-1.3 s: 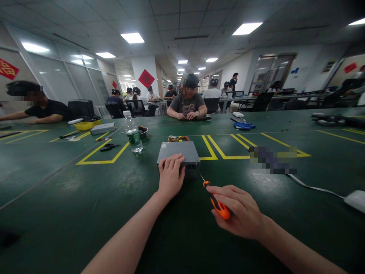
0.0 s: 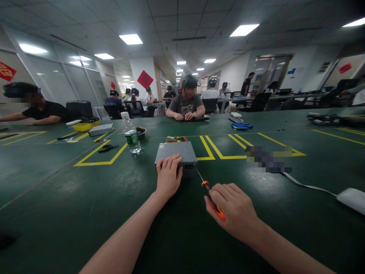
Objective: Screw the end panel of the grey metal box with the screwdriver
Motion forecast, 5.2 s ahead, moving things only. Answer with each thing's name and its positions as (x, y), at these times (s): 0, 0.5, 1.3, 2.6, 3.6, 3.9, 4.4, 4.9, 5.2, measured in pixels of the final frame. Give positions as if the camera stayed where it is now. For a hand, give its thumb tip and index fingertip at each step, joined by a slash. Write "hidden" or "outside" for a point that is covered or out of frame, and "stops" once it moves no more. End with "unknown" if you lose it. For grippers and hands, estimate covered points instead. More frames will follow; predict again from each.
right hand: (209, 197)/(209, 198) (209, 212)/(202, 199) (212, 196)/(210, 198) (209, 224)/(200, 201) (208, 215)/(204, 202) (207, 205)/(206, 197) (205, 203)/(208, 196) (207, 200)/(207, 198) (202, 219)/(199, 197)

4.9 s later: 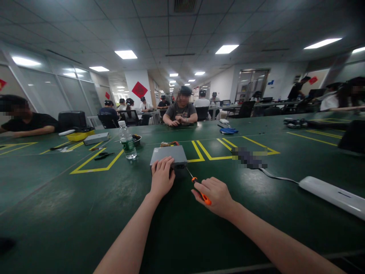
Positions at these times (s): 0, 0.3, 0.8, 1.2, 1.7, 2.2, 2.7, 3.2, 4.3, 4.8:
orange and black screwdriver: (199, 189) (194, 191) (193, 191) (190, 192) (192, 191) (192, 191) (191, 192) (193, 191) (190, 192) (195, 189)
right hand: (195, 192)/(195, 190) (191, 207)/(188, 190) (192, 211)/(189, 200) (189, 212)/(187, 201) (192, 209)/(192, 200) (192, 211)/(191, 199) (192, 211)/(190, 200) (193, 209)/(192, 199) (192, 212)/(186, 200) (193, 196)/(192, 194)

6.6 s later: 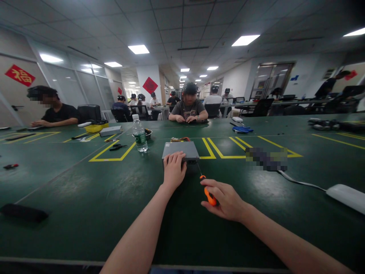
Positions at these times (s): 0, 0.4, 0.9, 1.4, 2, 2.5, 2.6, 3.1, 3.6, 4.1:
orange and black screwdriver: (206, 187) (205, 188) (198, 188) (192, 189) (195, 185) (192, 184) (192, 187) stops
right hand: (204, 203)/(204, 193) (205, 200)/(202, 196) (199, 201)/(196, 196) (193, 211)/(188, 194) (195, 205)/(188, 189) (194, 204)/(187, 189) (192, 206)/(186, 191) stops

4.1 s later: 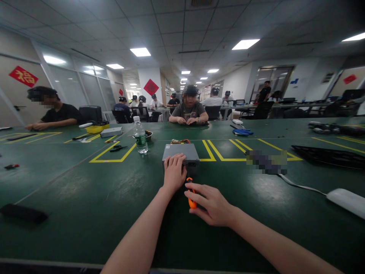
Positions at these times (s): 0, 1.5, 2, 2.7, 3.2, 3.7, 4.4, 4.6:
orange and black screwdriver: (190, 190) (196, 188) (206, 187) (205, 187) stops
right hand: (192, 211)/(186, 195) (198, 206)/(197, 194) (206, 200)/(205, 190) (207, 201)/(203, 192) (208, 204)/(201, 192) (203, 210)/(197, 193) (205, 206)/(200, 193) (205, 207)/(202, 194)

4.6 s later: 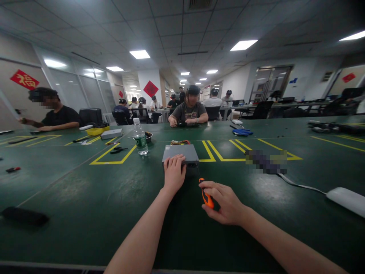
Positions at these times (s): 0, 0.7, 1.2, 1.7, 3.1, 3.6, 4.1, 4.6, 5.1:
orange and black screwdriver: (204, 190) (201, 189) (202, 189) (204, 189) (195, 190) (191, 192) stops
right hand: (205, 207)/(202, 194) (204, 208)/(198, 193) (204, 207)/(200, 194) (203, 206)/(201, 192) (197, 208)/(194, 193) (194, 213)/(186, 197) stops

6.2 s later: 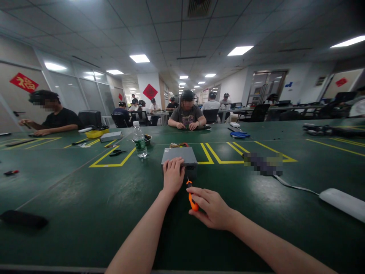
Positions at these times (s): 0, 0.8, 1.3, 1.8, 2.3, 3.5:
orange and black screwdriver: (191, 193) (190, 194) (190, 194) (190, 195) (190, 194) (203, 191)
right hand: (192, 213)/(189, 202) (191, 215)/(185, 200) (191, 214)/(187, 200) (190, 218)/(186, 199) (191, 217)/(185, 201) (206, 206)/(203, 195)

